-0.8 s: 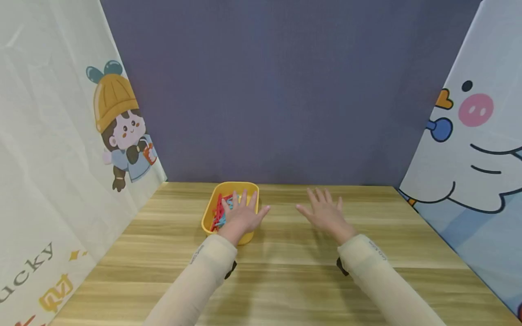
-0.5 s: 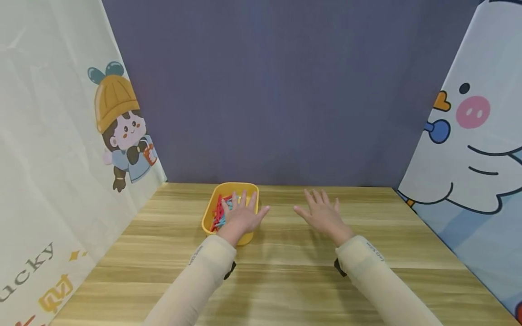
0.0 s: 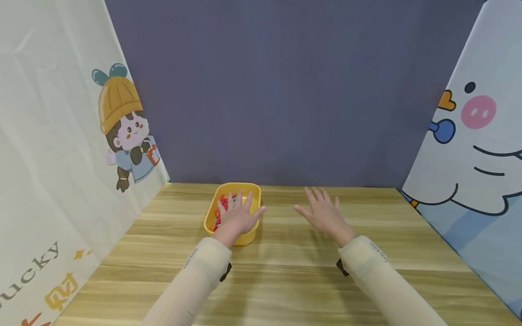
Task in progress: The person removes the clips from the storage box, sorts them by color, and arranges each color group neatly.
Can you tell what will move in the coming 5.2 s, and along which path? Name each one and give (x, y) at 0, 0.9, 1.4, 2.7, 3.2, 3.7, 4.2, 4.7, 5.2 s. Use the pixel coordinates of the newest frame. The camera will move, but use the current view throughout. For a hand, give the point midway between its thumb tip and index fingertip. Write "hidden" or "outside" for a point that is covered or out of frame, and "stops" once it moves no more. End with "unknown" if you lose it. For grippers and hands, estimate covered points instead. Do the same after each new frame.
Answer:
yellow storage box: (232, 212) (232, 212) (232, 212) (234, 213) (234, 213) (232, 218) (232, 226) (232, 231) (231, 238)
right hand: (304, 198) (304, 197) (305, 199) (303, 205) (300, 210) (292, 214) (285, 216) (278, 218) (263, 221)

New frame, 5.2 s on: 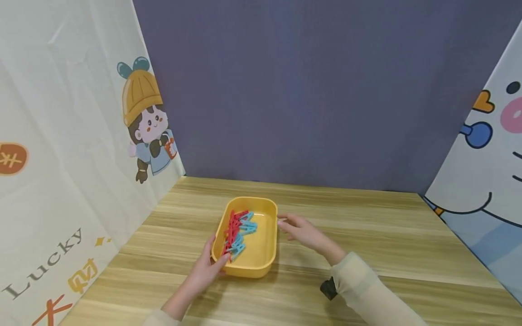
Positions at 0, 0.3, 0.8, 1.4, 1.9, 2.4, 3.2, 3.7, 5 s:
blue clip: (237, 252) (237, 252) (237, 252) (237, 252) (232, 265) (232, 264) (254, 248) (269, 233) (288, 232)
left hand: (223, 247) (222, 251) (221, 255) stops
right hand: (279, 221) (264, 227) (244, 244) (240, 259) (240, 269) (236, 265) (253, 237) (267, 229) (290, 229)

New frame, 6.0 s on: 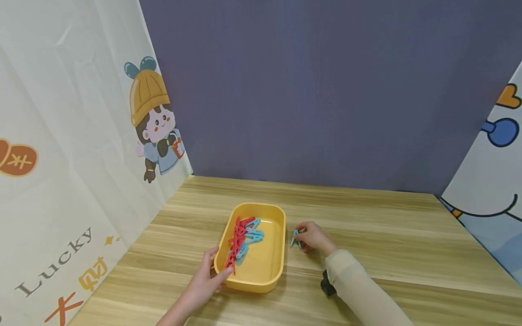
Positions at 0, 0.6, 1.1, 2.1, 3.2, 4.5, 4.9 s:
blue clip: (241, 253) (241, 253) (241, 253) (241, 253) (241, 253) (240, 257) (242, 264)
right hand: (298, 236) (299, 235) (297, 221) (275, 216) (257, 227) (240, 255) (242, 259)

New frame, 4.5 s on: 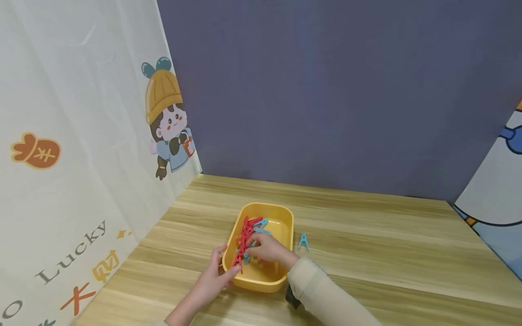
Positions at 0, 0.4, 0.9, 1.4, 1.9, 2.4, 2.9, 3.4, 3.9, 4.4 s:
blue clip: (248, 256) (250, 263) (248, 260) (254, 242) (265, 233) (275, 227) (286, 225) (296, 224) (302, 224) (307, 227)
right hand: (247, 254) (249, 258) (248, 258) (257, 241) (268, 230) (278, 225) (289, 223) (299, 222) (306, 223) (311, 225)

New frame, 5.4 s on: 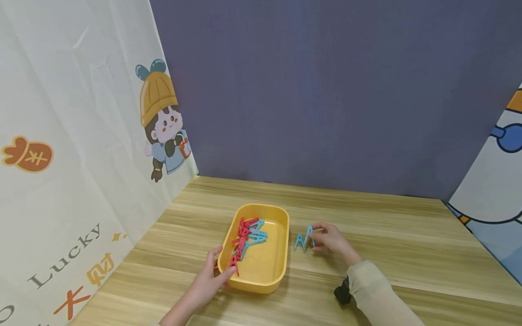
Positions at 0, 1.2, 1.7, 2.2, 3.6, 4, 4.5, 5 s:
right hand: (313, 234) (314, 241) (314, 241) (317, 233) (300, 212) (290, 211) (279, 214) (267, 219)

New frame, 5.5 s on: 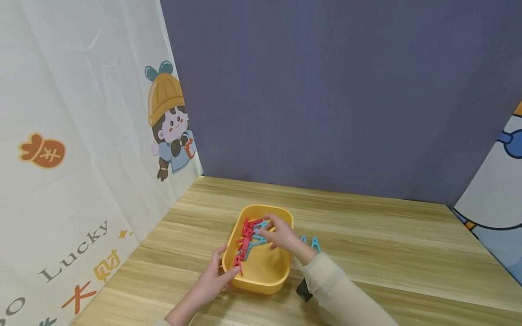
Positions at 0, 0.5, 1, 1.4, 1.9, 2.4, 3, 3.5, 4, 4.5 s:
blue clip: (250, 248) (250, 248) (250, 248) (250, 250) (245, 261) (243, 265) (248, 265) (251, 255) (256, 250) (263, 245)
right hand: (261, 226) (254, 237) (248, 247) (250, 250) (247, 261) (246, 271) (247, 264) (252, 253) (256, 248) (264, 243)

